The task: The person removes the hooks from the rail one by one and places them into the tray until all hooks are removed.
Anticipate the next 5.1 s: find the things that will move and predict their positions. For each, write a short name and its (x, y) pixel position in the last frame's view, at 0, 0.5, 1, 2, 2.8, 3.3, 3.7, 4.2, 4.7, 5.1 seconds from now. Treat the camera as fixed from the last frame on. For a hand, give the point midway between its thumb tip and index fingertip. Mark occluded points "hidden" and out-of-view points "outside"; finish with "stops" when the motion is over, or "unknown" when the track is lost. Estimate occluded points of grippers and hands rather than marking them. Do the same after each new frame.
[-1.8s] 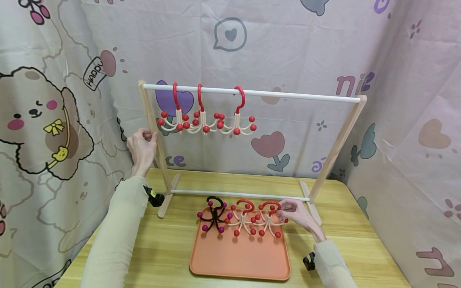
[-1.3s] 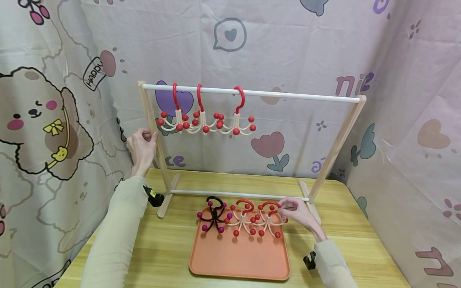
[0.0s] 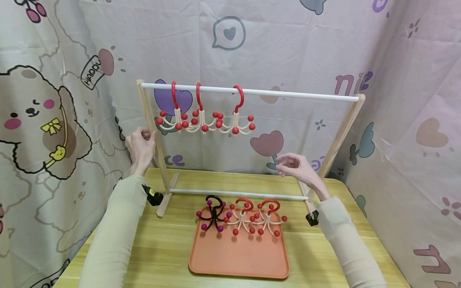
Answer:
red and cream multi-prong hook: (236, 119) (236, 119) (236, 119) (236, 119) (235, 119) (235, 118) (236, 116) (237, 114) (238, 119) (242, 137)
right hand: (273, 165) (268, 143) (261, 128) (246, 111) (233, 103) (234, 102) (237, 101) (239, 101) (243, 112) (248, 131)

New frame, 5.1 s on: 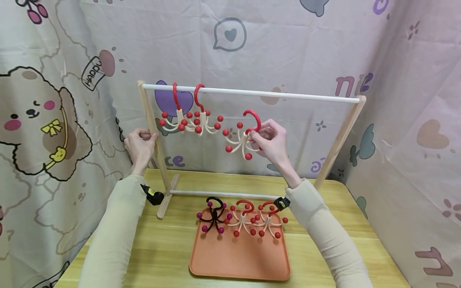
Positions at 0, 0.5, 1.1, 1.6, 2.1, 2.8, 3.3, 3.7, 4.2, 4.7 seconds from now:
red and cream multi-prong hook: (243, 138) (234, 175) (212, 225) (208, 242) stops
right hand: (249, 132) (239, 170) (216, 221) (208, 238) (208, 240) (209, 241) (208, 238) (208, 232) (212, 222) (217, 203)

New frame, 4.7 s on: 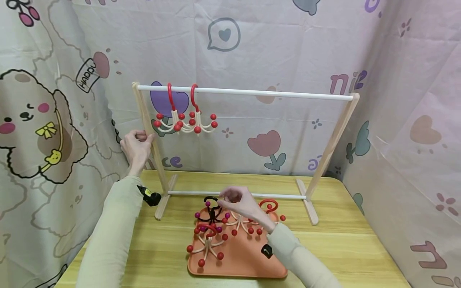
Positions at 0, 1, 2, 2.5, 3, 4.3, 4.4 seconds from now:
right hand: (214, 202) (221, 150) (201, 115) (190, 106) (185, 102) (193, 99) (194, 99)

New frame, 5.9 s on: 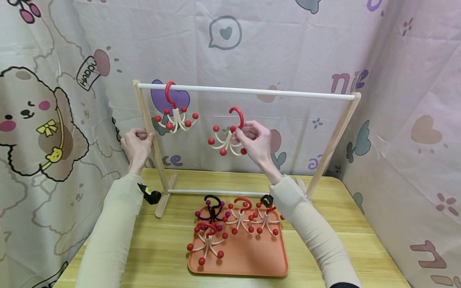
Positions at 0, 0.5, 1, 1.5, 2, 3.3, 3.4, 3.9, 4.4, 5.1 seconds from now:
red and cream multi-prong hook: (230, 136) (235, 170) (237, 203) (237, 222) (238, 232) (238, 240) stops
right hand: (232, 128) (240, 164) (241, 197) (242, 220) (243, 227) (241, 235) (242, 236) (244, 238) (244, 238) (238, 233)

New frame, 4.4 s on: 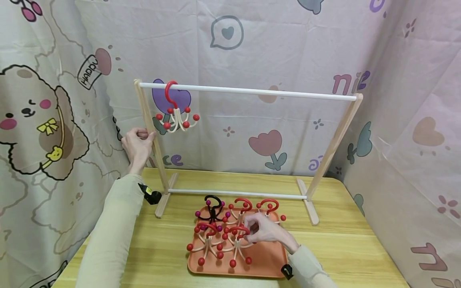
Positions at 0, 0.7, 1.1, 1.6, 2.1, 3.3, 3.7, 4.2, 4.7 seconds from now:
right hand: (244, 239) (238, 234) (238, 210) (232, 165) (219, 138) (180, 114) (166, 106) (158, 102) (176, 98)

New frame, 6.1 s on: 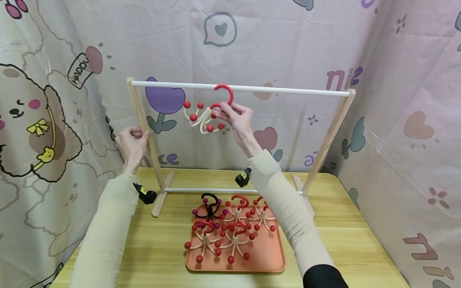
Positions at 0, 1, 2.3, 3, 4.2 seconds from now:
red and cream multi-prong hook: (206, 114) (250, 195) (269, 235) (265, 241) (265, 244)
right hand: (214, 102) (259, 186) (275, 227) (270, 233) (272, 238)

